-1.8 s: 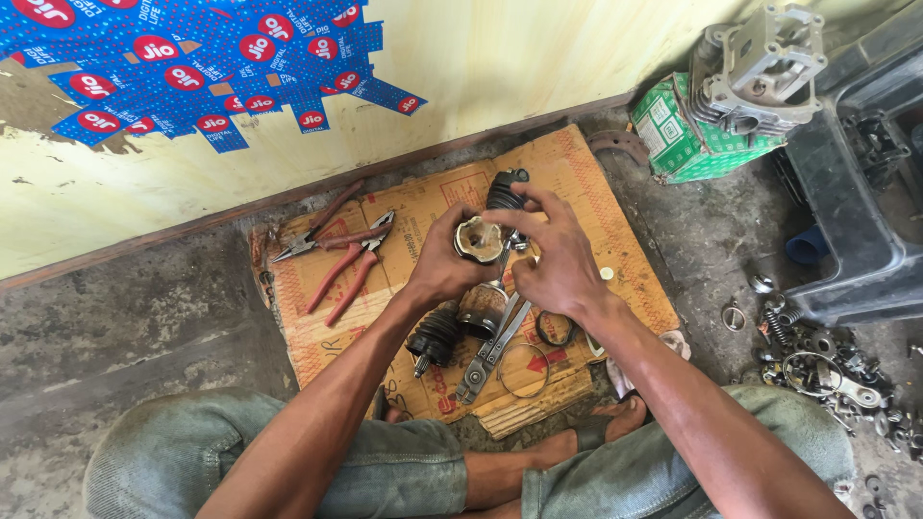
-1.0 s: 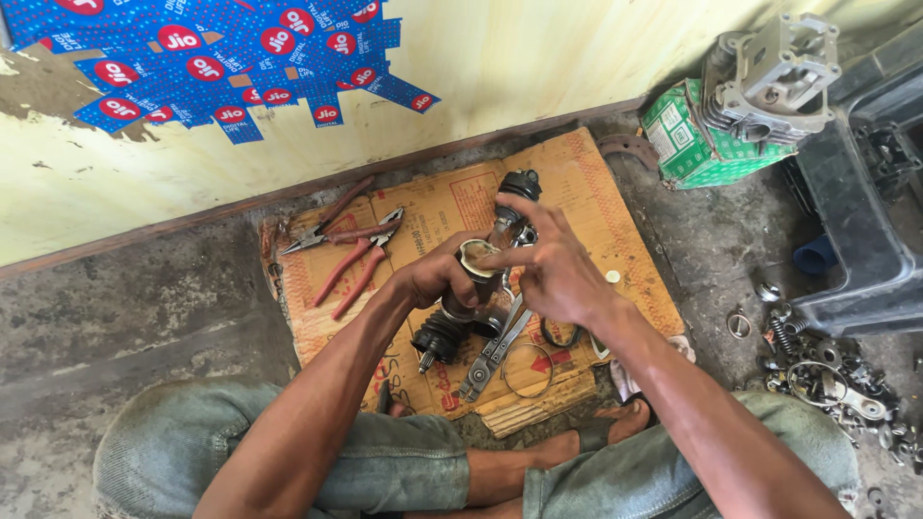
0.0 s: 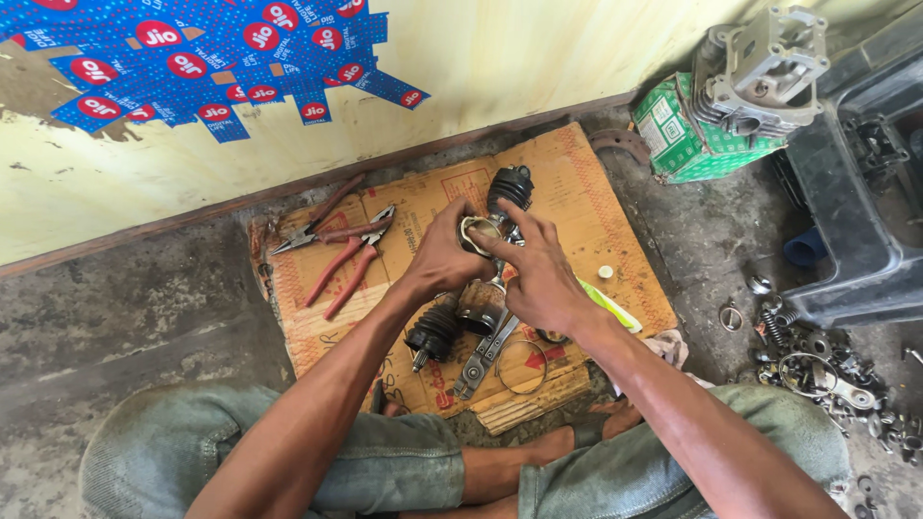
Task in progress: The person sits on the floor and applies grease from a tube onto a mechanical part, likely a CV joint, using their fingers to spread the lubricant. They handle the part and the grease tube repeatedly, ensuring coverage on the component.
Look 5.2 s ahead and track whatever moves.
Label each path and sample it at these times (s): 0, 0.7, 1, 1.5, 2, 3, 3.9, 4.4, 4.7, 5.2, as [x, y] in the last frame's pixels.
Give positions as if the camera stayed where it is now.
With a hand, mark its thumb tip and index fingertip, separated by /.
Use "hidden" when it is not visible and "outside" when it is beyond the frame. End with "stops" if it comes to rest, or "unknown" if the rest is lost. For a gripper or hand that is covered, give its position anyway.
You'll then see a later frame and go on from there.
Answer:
left hand: [488, 270]/[475, 227] [487, 242]/[462, 216] [491, 253]/[464, 218] [492, 250]/[461, 223] [487, 256]/[460, 219] [487, 261]/[458, 213] [486, 257]/[454, 205] [489, 261]/[456, 201] [489, 265]/[456, 193] [488, 260]/[447, 192]
right hand: [524, 284]/[473, 236] [524, 278]/[476, 235] [524, 276]/[481, 247] [525, 271]/[478, 237] [545, 271]/[491, 244] [537, 275]/[485, 245] [517, 286]/[475, 236] [533, 282]/[487, 240] [528, 274]/[490, 213] [532, 283]/[484, 239]

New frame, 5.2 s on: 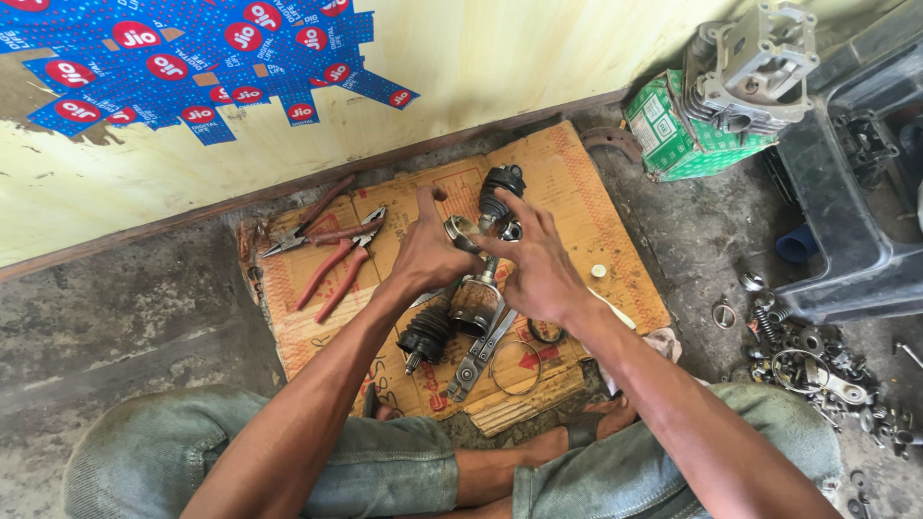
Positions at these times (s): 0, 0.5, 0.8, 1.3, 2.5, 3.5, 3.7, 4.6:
metal CV joint housing cup: [461, 235] [466, 248] [452, 239] [453, 238] [473, 242] [437, 213] [442, 228] [437, 239]
green and white grease tube: [610, 308] [610, 308] [610, 308] [610, 308] [610, 308] [610, 308] [610, 308] [593, 266]
left hand: [479, 261]/[436, 193] [471, 278]/[433, 204] [462, 264]/[416, 205] [469, 263]/[416, 212] [484, 270]/[439, 202] [460, 249]/[436, 186] [460, 262]/[449, 214] [439, 213]/[401, 154]
right hand: [522, 283]/[474, 240] [508, 277]/[467, 233] [531, 270]/[479, 235] [530, 265]/[484, 241] [506, 290]/[484, 203] [529, 250]/[517, 213] [540, 255]/[537, 218] [581, 274]/[600, 194]

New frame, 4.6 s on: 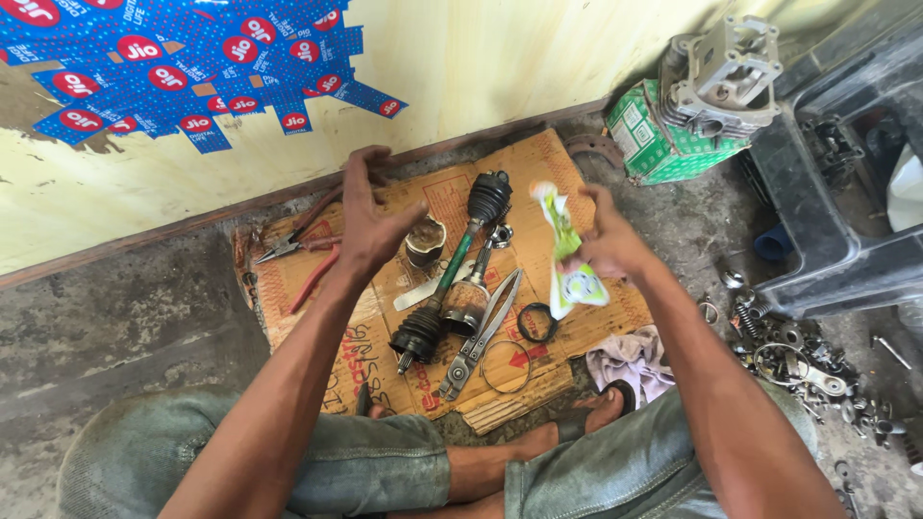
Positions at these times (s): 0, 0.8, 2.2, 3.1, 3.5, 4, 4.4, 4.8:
metal CV joint housing cup: [424, 241] [424, 241] [424, 241] [428, 243] [446, 242] [456, 240] [452, 238] [446, 236]
green and white grease tube: [568, 252] [505, 212] [517, 202] [426, 261] [421, 251] [516, 231] [512, 229] [503, 210]
left hand: [426, 214]/[387, 157] [516, 280]/[515, 270] [513, 357]/[488, 333] [444, 264]/[430, 238] [460, 255]/[433, 221] [458, 252]/[437, 213] [457, 252]/[432, 215] [450, 254]/[432, 218]
right hand: [566, 270]/[582, 193] [479, 256]/[533, 176] [488, 236]/[533, 166] [490, 283]/[478, 237] [519, 260]/[484, 232] [514, 241]/[505, 239] [498, 232]/[503, 233] [501, 218]/[503, 219]

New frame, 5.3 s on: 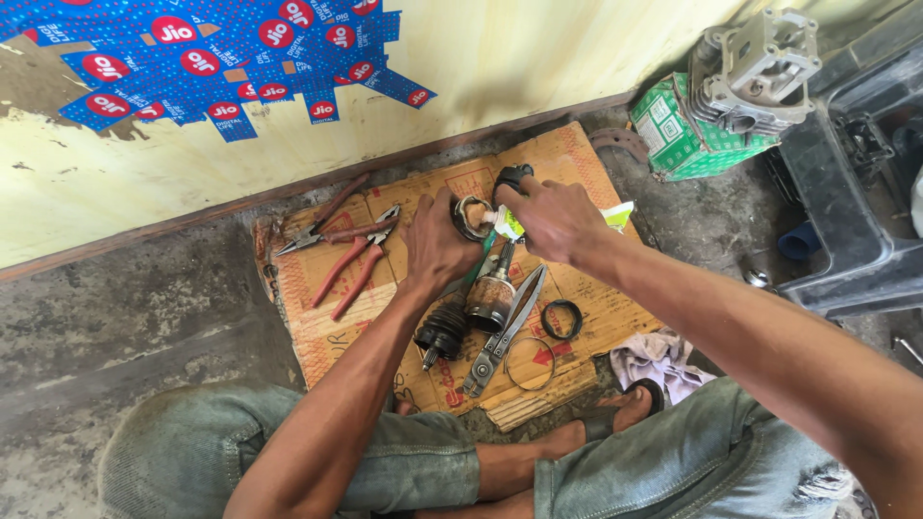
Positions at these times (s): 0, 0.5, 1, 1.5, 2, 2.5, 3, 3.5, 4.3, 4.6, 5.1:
green and white grease tube: [513, 223] [509, 224] [508, 228] [589, 230] [590, 241] [548, 248] [545, 241] [552, 251] [573, 259] [584, 273] [618, 221]
left hand: [487, 232]/[460, 203] [478, 243]/[458, 204] [494, 230]/[459, 206] [484, 244]/[466, 216] [475, 201]/[446, 131] [572, 276]/[570, 268] [542, 287]/[553, 271] [561, 331]/[522, 295] [476, 251]/[462, 217] [484, 242]/[462, 219] [486, 235]/[462, 209]
right hand: [533, 232]/[512, 198] [537, 238]/[541, 232] [539, 240]/[540, 233] [577, 214]/[582, 205] [583, 227]/[585, 171] [549, 234]/[544, 168] [502, 262]/[496, 219] [514, 234]/[513, 211] [541, 240]/[535, 223] [544, 270]/[544, 229] [541, 217]/[539, 221]

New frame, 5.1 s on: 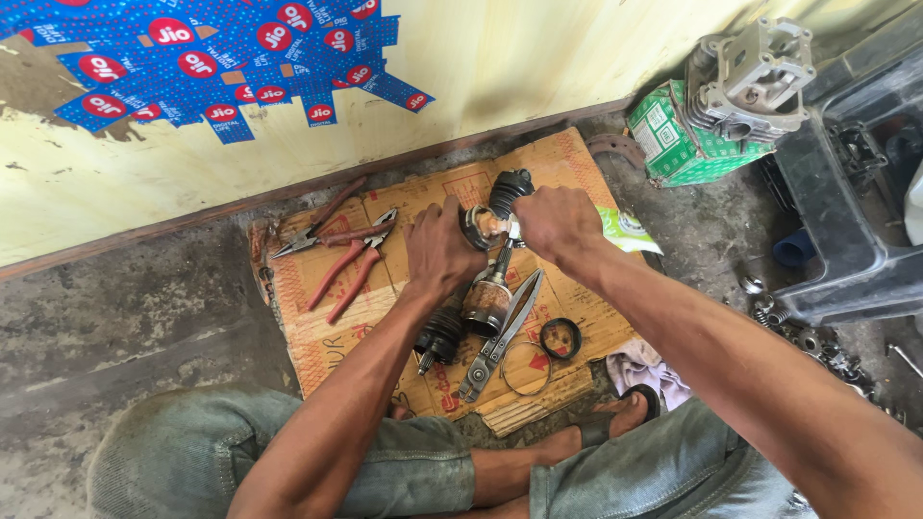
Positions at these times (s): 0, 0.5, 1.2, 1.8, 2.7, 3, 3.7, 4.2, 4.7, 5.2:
metal CV joint housing cup: [482, 226] [484, 221] [481, 215] [489, 220] [467, 207] [465, 205] [467, 207] [474, 215] [482, 209] [485, 216]
green and white grease tube: [613, 226] [613, 196] [624, 219] [630, 205] [560, 259] [532, 246] [515, 235] [516, 235] [520, 236] [552, 242]
black rubber ring: [560, 339] [560, 339] [560, 339] [560, 339] [560, 339] [581, 293] [591, 312] [599, 325] stops
left hand: [482, 239]/[458, 214] [501, 236]/[466, 213] [498, 249]/[487, 210] [497, 255]/[487, 213] [486, 241]/[473, 206] [484, 239]/[470, 205] [481, 241]/[472, 204] [495, 246]/[472, 215] [497, 245]/[476, 200] [498, 235]/[473, 218]
right hand: [536, 222]/[535, 225] [533, 197]/[540, 207] [550, 215]/[536, 194] [547, 207]/[542, 202] [533, 248]/[558, 196] [524, 233]/[539, 182] [504, 275]/[485, 193] [514, 263]/[487, 216] [501, 277]/[505, 178] [491, 291]/[492, 218]

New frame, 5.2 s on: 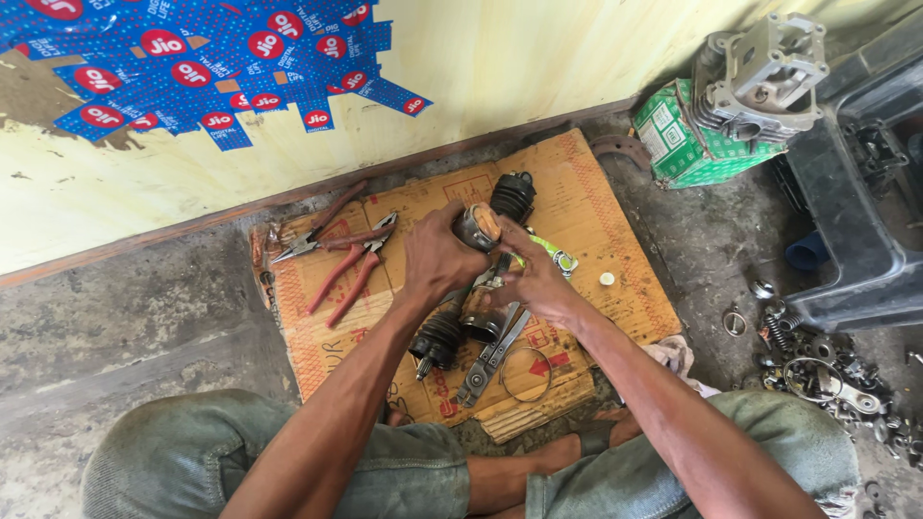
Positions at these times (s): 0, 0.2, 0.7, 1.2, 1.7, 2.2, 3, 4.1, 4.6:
green and white grease tube: [548, 251] [542, 244] [521, 248] [523, 244] [516, 249] [512, 251] [514, 252] [515, 255] [541, 249]
left hand: [492, 244]/[467, 226] [494, 232]/[462, 220] [479, 270]/[484, 237] [474, 270]/[480, 234] [476, 268]/[480, 235] [467, 271]/[480, 241] [455, 282]/[470, 256] [464, 280]/[474, 258] [466, 280]/[484, 246]
right hand: [485, 300]/[488, 226] [499, 299]/[481, 228] [507, 286]/[494, 205] [516, 268]/[495, 198] [516, 280]/[485, 210] [499, 288]/[477, 207] [526, 271]/[473, 219] [507, 288]/[481, 219] [492, 301]/[473, 228]

